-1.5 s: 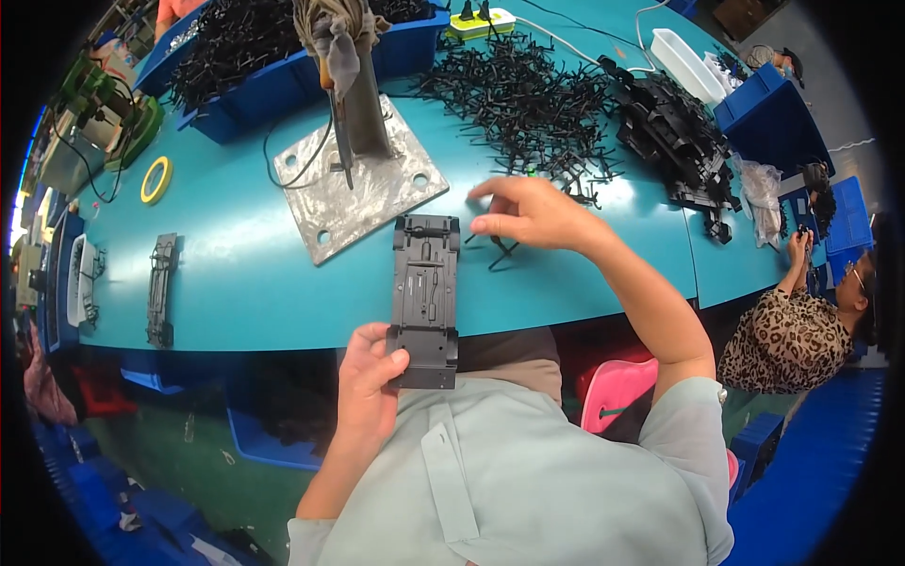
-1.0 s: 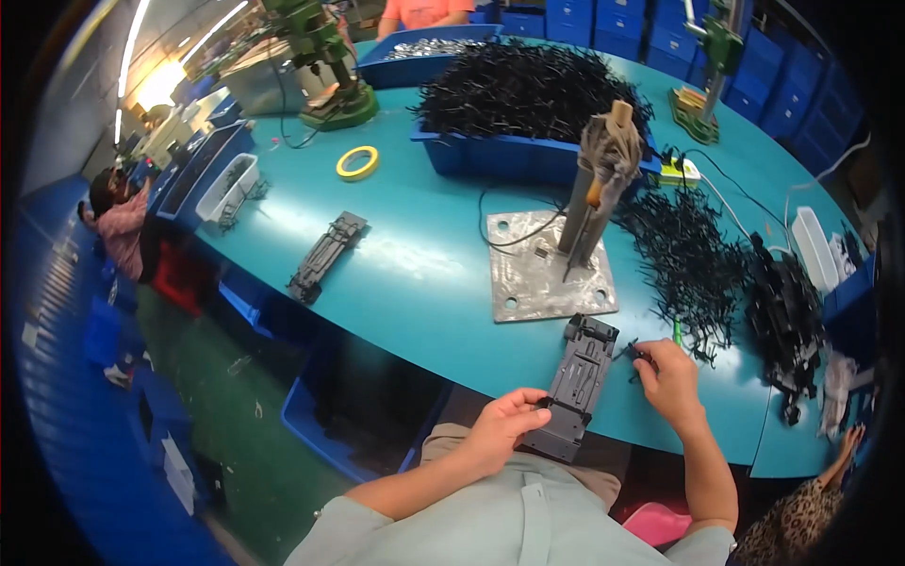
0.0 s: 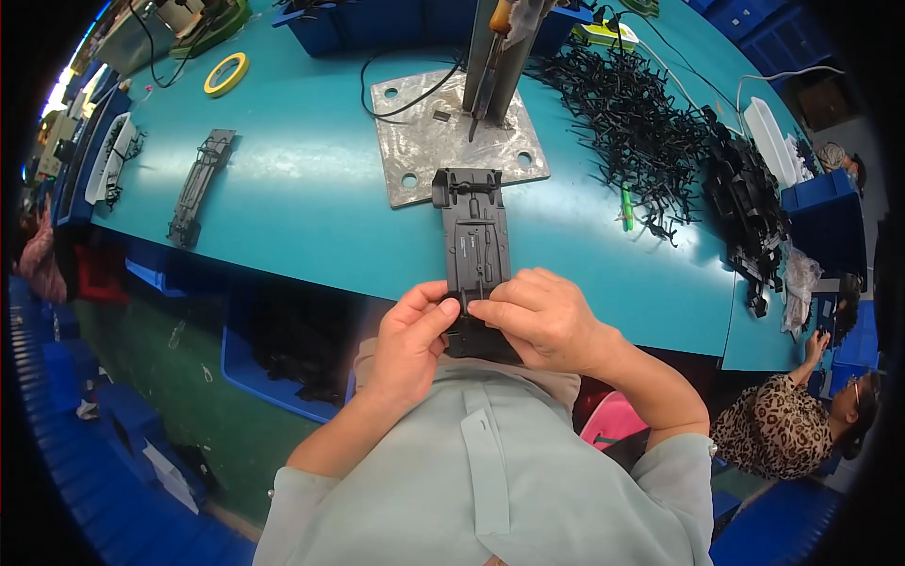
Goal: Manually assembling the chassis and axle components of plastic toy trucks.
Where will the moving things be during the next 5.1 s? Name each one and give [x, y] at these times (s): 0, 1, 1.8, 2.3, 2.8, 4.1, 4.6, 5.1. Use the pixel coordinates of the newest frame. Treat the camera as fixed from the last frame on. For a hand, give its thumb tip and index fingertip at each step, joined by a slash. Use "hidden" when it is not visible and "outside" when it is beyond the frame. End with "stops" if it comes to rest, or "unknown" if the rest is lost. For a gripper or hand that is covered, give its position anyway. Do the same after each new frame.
black plastic toy truck chassis: [477, 258] [387, 258] [380, 268] [379, 264] [375, 266] [375, 277] [370, 282] [347, 279]
small black plastic axle piece: [465, 310] [431, 315] hidden hidden hidden hidden hidden hidden
left hand: [450, 302]/[459, 285] [386, 323]/[387, 310] [381, 336]/[380, 322] [388, 338]/[364, 321] [379, 329]/[373, 324] [338, 319]/[345, 299] [362, 337]/[371, 321] [350, 332]/[355, 319]
right hand: [501, 318]/[481, 307] [441, 318]/[449, 317] [433, 309]/[443, 299] [406, 323]/[409, 314] [400, 334]/[402, 320] [404, 321]/[404, 310] [403, 335]/[407, 325] [393, 336]/[398, 304]

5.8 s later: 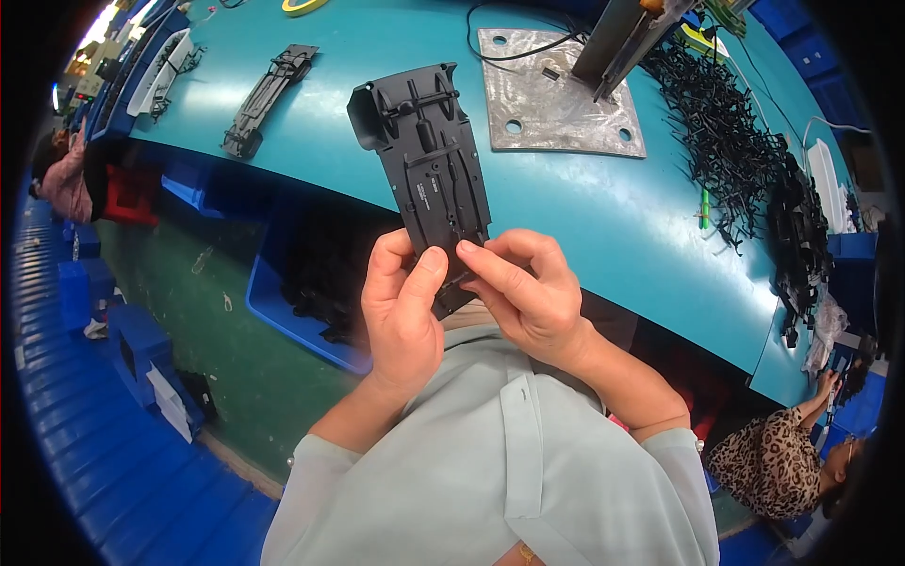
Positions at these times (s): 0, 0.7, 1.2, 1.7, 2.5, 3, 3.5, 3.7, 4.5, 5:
black plastic toy truck chassis: [434, 187] [440, 187] [439, 179] [441, 189] [452, 190] [510, 191] [515, 189] [541, 196] [633, 201] [612, 169]
left hand: [430, 257]/[432, 236] [433, 257]/[439, 239] [442, 263]/[429, 236] [450, 276]/[440, 249] [449, 277]/[444, 248] [443, 260]/[437, 235] [469, 274]/[455, 233] [509, 285]/[493, 250] [560, 216]/[562, 197] [536, 145]/[553, 161]
right hand: [480, 275]/[469, 247] [485, 270]/[471, 245] [487, 270]/[495, 250] [489, 254]/[490, 257] [492, 258]/[504, 261] [510, 261]/[515, 249] [511, 260]/[515, 248] [531, 248]/[538, 236] [632, 222]/[600, 213] [607, 183]/[583, 185]

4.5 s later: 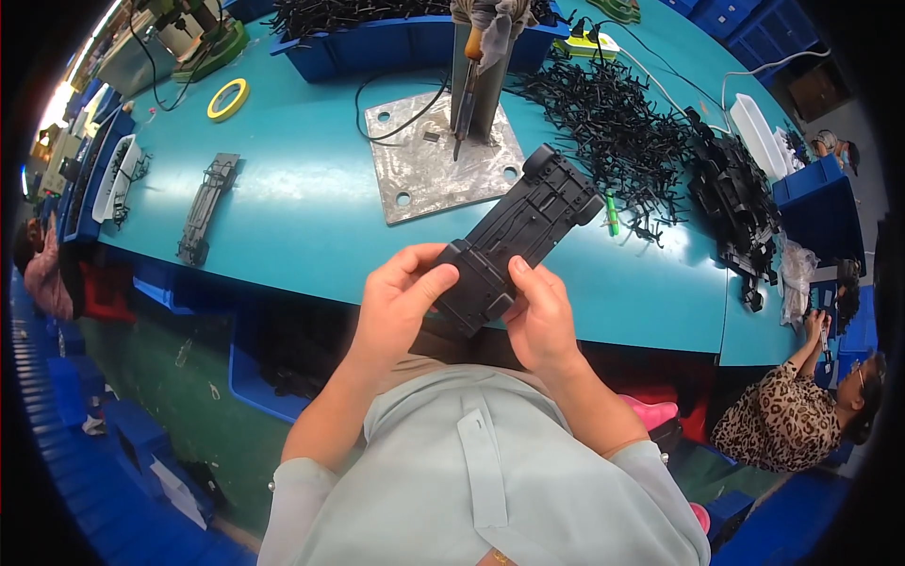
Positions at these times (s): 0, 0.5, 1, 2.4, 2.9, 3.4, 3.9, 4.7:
black plastic toy truck chassis: [518, 238] [497, 212] [491, 181] [490, 177] [491, 175] [486, 175] stops
left hand: [450, 272]/[453, 253] [421, 213]/[444, 220] [416, 169]/[448, 181] [412, 153]/[443, 163] [414, 150]/[445, 160] [418, 145]/[446, 155] [418, 144]/[445, 156] [409, 149]/[438, 158]
right hand: [520, 258]/[489, 259] [493, 227]/[471, 236] [490, 197]/[467, 200] [485, 189]/[468, 175] [487, 187]/[470, 172] [489, 187]/[468, 169] [487, 189]/[469, 172] [486, 188]/[468, 188]

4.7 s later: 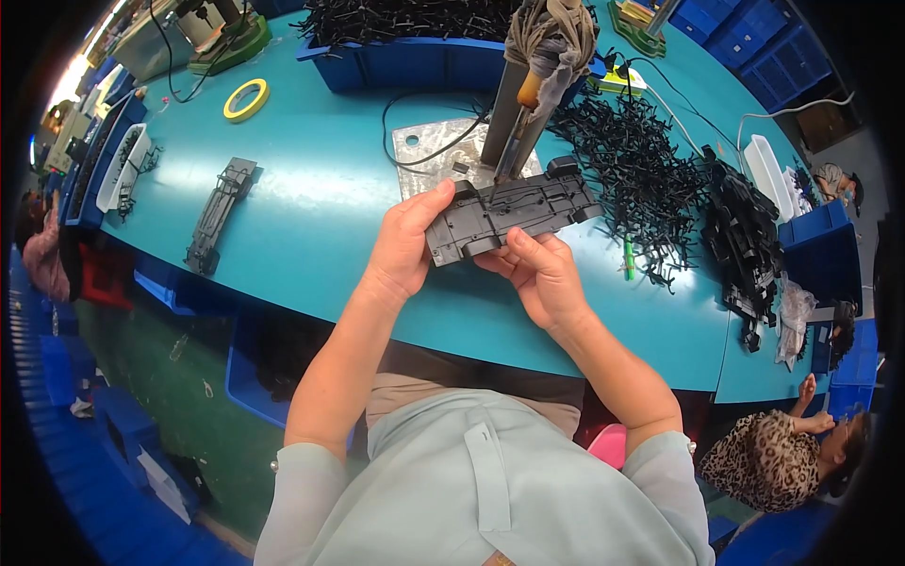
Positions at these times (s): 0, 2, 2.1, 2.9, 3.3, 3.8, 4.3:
black plastic toy truck chassis: [511, 214] [506, 205] [506, 204] [506, 203] [509, 207] [509, 194] [506, 190]
left hand: [441, 180]/[467, 190] [438, 166]/[463, 181] [439, 166]/[463, 181] [439, 166]/[463, 181] [439, 170]/[463, 182] [443, 157]/[462, 176] [440, 154]/[459, 174]
right hand: [516, 228]/[496, 225] [520, 215]/[488, 216] [521, 214]/[488, 215] [520, 214]/[487, 216] [514, 220]/[491, 227] [514, 207]/[494, 206] [512, 202]/[495, 202]

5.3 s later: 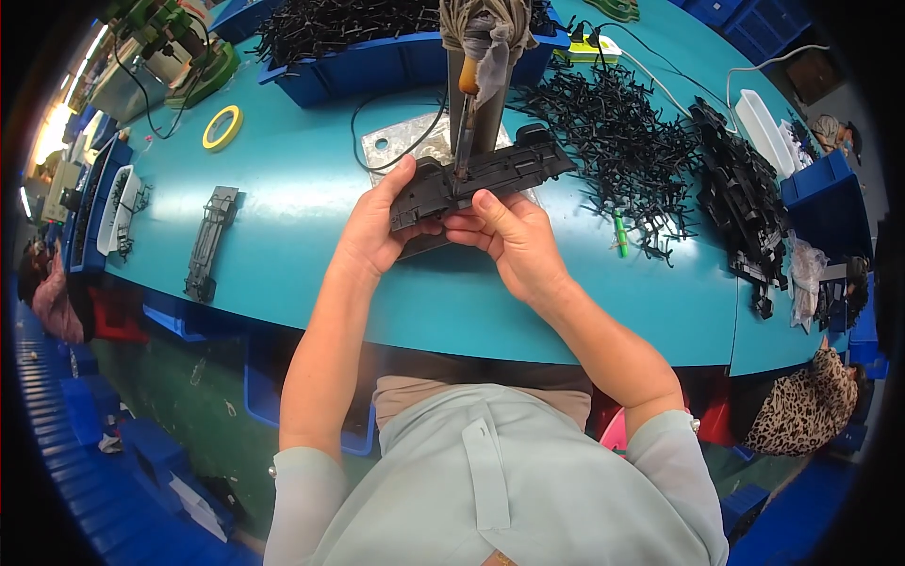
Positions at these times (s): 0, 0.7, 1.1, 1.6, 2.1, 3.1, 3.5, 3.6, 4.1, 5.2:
black plastic toy truck chassis: [478, 180] [479, 182] [477, 179] [499, 270] [450, 319] [481, 361] [464, 372] stops
left hand: [406, 154]/[431, 171] [405, 157]/[432, 173] [405, 156]/[431, 174] [426, 266]/[445, 273] [385, 296]/[399, 261] [456, 304]/[466, 303] [436, 321]/[449, 317] [433, 322]/[448, 322] [444, 328]/[451, 324] [436, 329]/[444, 323]
right hand: [482, 189]/[466, 193] [483, 191]/[469, 192] [481, 189]/[467, 191] [504, 292]/[491, 288] [474, 313]/[448, 302] [493, 301]/[500, 303] [488, 318]/[484, 320] [495, 320]/[487, 323] [502, 322]/[489, 324] [492, 325]/[495, 333]

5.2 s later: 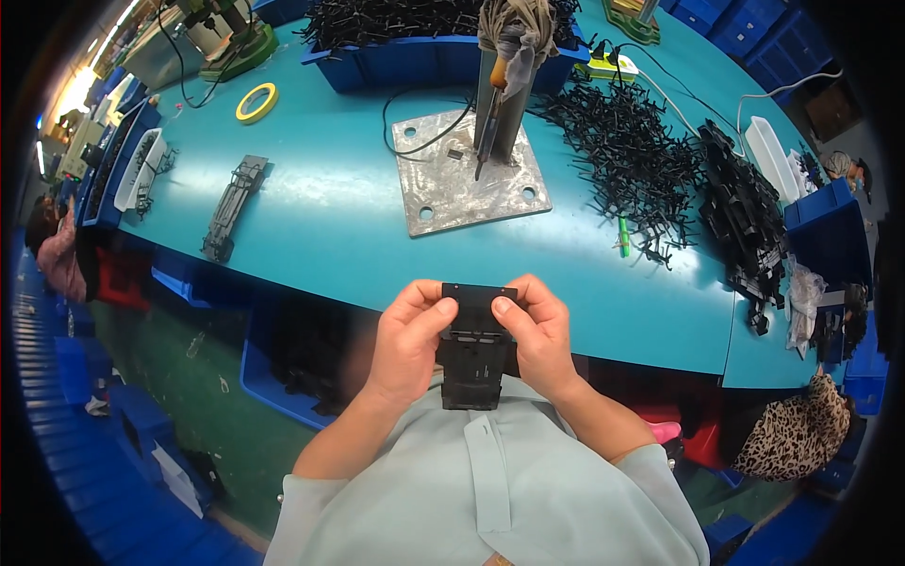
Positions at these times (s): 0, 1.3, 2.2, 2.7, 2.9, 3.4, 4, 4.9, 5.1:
black plastic toy truck chassis: [475, 345] [477, 342] [471, 360] [467, 351] [465, 342] [426, 322] [472, 334] [483, 322] [496, 313]
left hand: [446, 300]/[454, 296] [454, 321]/[448, 303] [441, 331]/[438, 321] [445, 321]/[426, 298] [445, 315]/[447, 299] [420, 282]/[409, 278] [444, 294]/[446, 273] [454, 257]/[462, 269] [472, 242]/[478, 258]

